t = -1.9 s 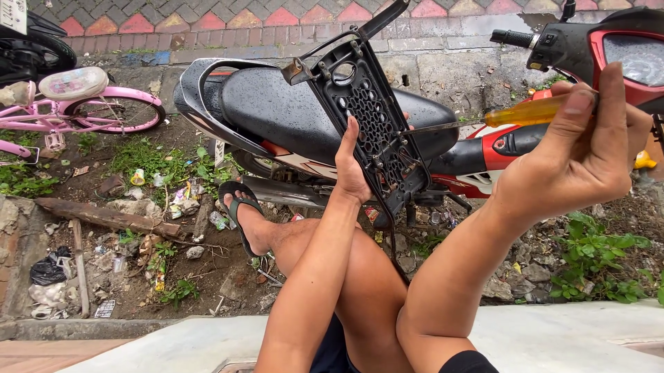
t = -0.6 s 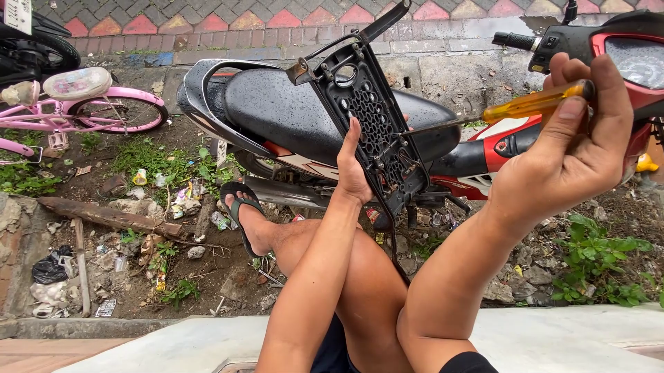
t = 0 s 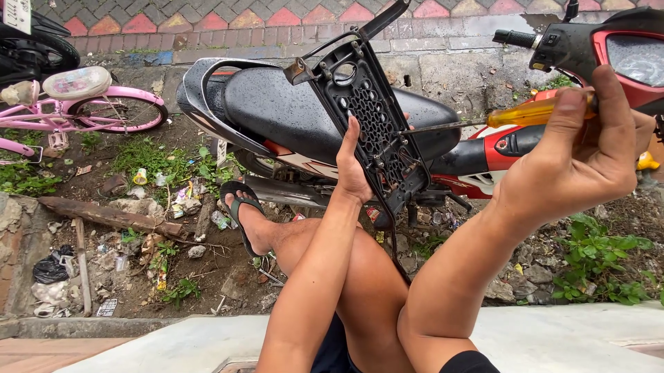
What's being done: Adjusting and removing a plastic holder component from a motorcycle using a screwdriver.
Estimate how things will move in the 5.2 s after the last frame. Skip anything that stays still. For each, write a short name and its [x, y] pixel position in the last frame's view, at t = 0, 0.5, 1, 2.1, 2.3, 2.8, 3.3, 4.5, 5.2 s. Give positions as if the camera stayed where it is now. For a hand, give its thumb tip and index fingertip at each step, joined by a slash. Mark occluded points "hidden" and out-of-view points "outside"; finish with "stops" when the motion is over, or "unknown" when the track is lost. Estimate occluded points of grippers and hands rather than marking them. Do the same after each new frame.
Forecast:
yellow-handled screwdriver: [500, 118] [500, 114] [501, 116] [460, 133] [453, 133] [449, 134] [445, 131] [454, 130] [460, 132]
left hand: [354, 118]/[404, 116] [351, 119]/[401, 114] [350, 119]/[400, 115] [340, 132]/[404, 113] [340, 123]/[388, 112] [349, 127]/[389, 120] [349, 127]/[387, 120] [351, 124]/[395, 117] [351, 123]/[398, 116]
right hand: [578, 85]/[607, 73] [576, 87]/[605, 66] [600, 102]/[630, 71] [433, 121]/[439, 121] [424, 130]/[431, 130] [428, 130]/[429, 132] [430, 130]/[429, 131] [433, 126]/[436, 119] [433, 133]/[432, 119]

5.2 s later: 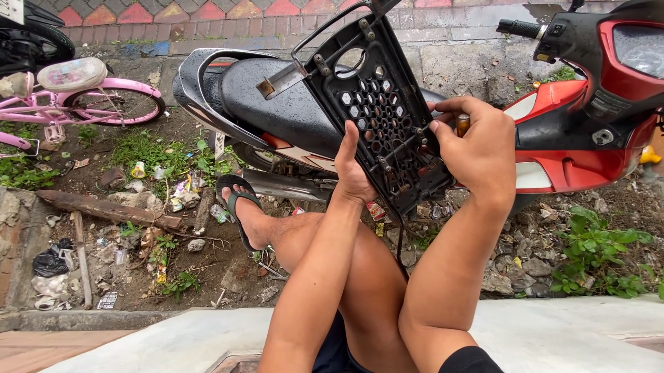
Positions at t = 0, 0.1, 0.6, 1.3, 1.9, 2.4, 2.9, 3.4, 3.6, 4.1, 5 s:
yellow-handled screwdriver: [463, 124] [462, 124] [460, 122] [454, 131] [453, 130] [448, 127] [492, 133] [549, 141] [532, 124] [530, 102] [571, 160]
left hand: [351, 115]/[399, 107] [351, 115]/[399, 107] [349, 114]/[396, 107] [352, 118]/[399, 112] [354, 118]/[399, 110] [354, 117]/[401, 111] [360, 122]/[401, 111] [360, 121]/[422, 99] [357, 124]/[410, 110] [358, 131]/[405, 114] [352, 128]/[419, 102]
right hand: [435, 125]/[435, 111] [433, 126]/[434, 110] [431, 122]/[437, 108] [435, 125]/[424, 118] [428, 124]/[423, 120] [424, 120]/[423, 118] [424, 114]/[420, 111] [442, 121]/[439, 113] [435, 119]/[432, 121] [432, 121]/[442, 114] [534, 130]/[543, 135]

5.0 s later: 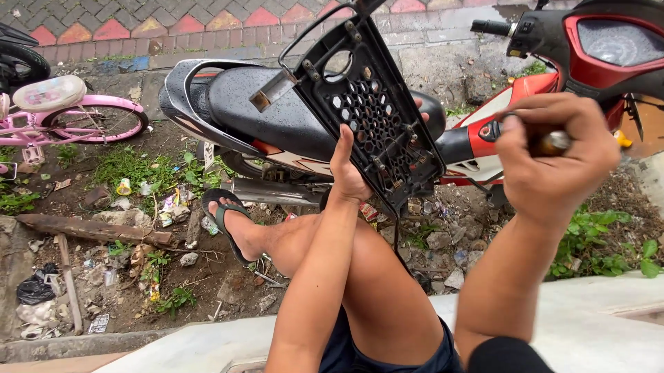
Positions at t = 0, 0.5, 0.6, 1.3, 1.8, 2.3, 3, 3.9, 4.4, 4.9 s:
black plastic honeycomb carrier rack: [367, 114] [369, 126] [367, 128] [371, 130] [378, 127] [373, 127] stops
yellow-handled screwdriver: [546, 143] [524, 206] [508, 210] [489, 216] [488, 211] [480, 212] [479, 210] [473, 205] stops
left hand: [345, 127]/[405, 99] [335, 136]/[400, 102] [333, 140]/[399, 102] [332, 147]/[396, 106] [343, 144]/[402, 106] [338, 145]/[398, 108] [339, 146]/[398, 109] [342, 141]/[403, 111] [337, 140]/[395, 107] [338, 139]/[392, 105]
right hand: [511, 118]/[519, 121] [514, 172]/[522, 189] [494, 176]/[505, 192] [460, 195]/[481, 203] [467, 190]/[476, 192] [466, 189]/[470, 187] [457, 183]/[462, 185] [450, 183]/[458, 186] stops

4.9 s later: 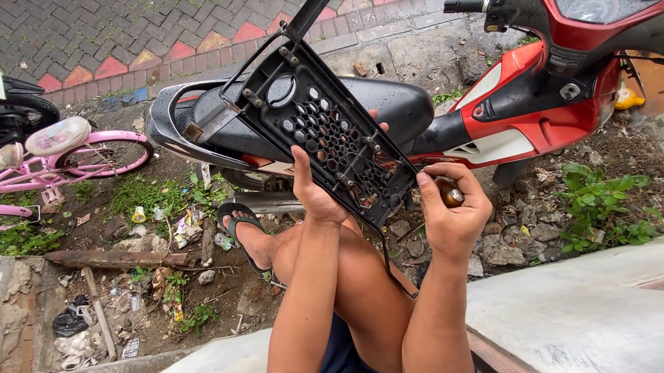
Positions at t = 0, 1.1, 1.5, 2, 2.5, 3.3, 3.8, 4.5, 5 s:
black plastic honeycomb carrier rack: [328, 130] [327, 131] [328, 132] [325, 129] [343, 140] [330, 148] [304, 135] [295, 131] [299, 135]
yellow-handled screwdriver: [445, 194] [464, 204] [456, 204] [442, 196] [425, 195] [442, 193] [482, 129] [500, 119] [410, 109]
left hand: [294, 148]/[346, 105] [297, 142]/[344, 108] [298, 141]/[343, 109] [310, 145]/[344, 110] [351, 178]/[369, 121] [325, 180]/[334, 113] [307, 156]/[314, 155] [289, 140]/[299, 132] [287, 140]/[291, 139]
right hand: [422, 172]/[425, 174] [447, 171]/[490, 147] [441, 171]/[461, 148] [425, 168]/[437, 151] [398, 173]/[419, 152] [423, 175]/[442, 154] [519, 102]/[575, 76] [560, 105]/[580, 85] [449, 93]/[483, 87]

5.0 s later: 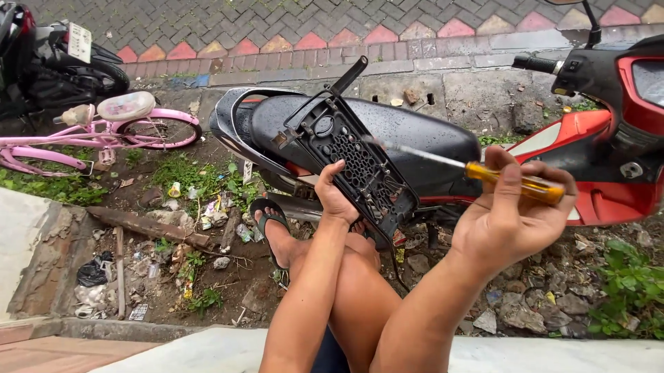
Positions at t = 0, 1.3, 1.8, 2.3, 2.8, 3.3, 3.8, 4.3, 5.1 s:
black plastic honeycomb carrier rack: [352, 162] [344, 163] [357, 165] [360, 168] [348, 167] [341, 162] [346, 165] [346, 165] [339, 168]
yellow-handled screwdriver: [473, 170] [468, 169] [475, 177] [486, 188] [473, 170] [463, 164] [469, 165] [462, 170] [445, 157]
left hand: [340, 164]/[344, 164] [337, 170]/[362, 139] [348, 173]/[369, 143] [352, 177]/[375, 144] [341, 174]/[357, 141] [339, 176]/[356, 142] [346, 177]/[361, 147] [347, 172]/[355, 169] [338, 168]/[344, 159]
right hand: [518, 166]/[553, 168] [511, 157]/[518, 155] [527, 168]/[523, 166] [567, 193]/[551, 181] [548, 172]/[553, 156] [531, 160]/[542, 160] [540, 163]/[564, 153] [527, 156]/[544, 154] [496, 133]/[521, 123]

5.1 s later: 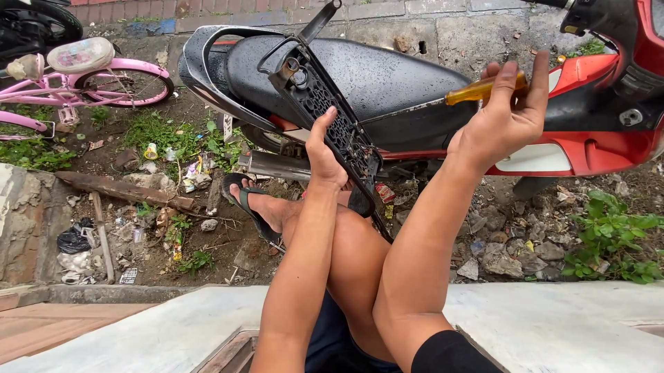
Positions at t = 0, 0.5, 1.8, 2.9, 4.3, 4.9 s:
black plastic honeycomb carrier rack: [330, 116] [329, 116] [329, 117] [335, 123] [299, 169] [293, 197]
yellow-handled screwdriver: [451, 98] [449, 89] [448, 89] [457, 90] [594, 244] hidden
left hand: [329, 114]/[336, 106] [328, 115]/[336, 105] [329, 116]/[336, 106] [322, 120]/[320, 114] [259, 182]/[291, 137] [256, 207]/[269, 185]
right hand: [513, 67]/[542, 55] [507, 50]/[523, 44] [499, 49]/[533, 39] [491, 65]/[563, 34] outside outside

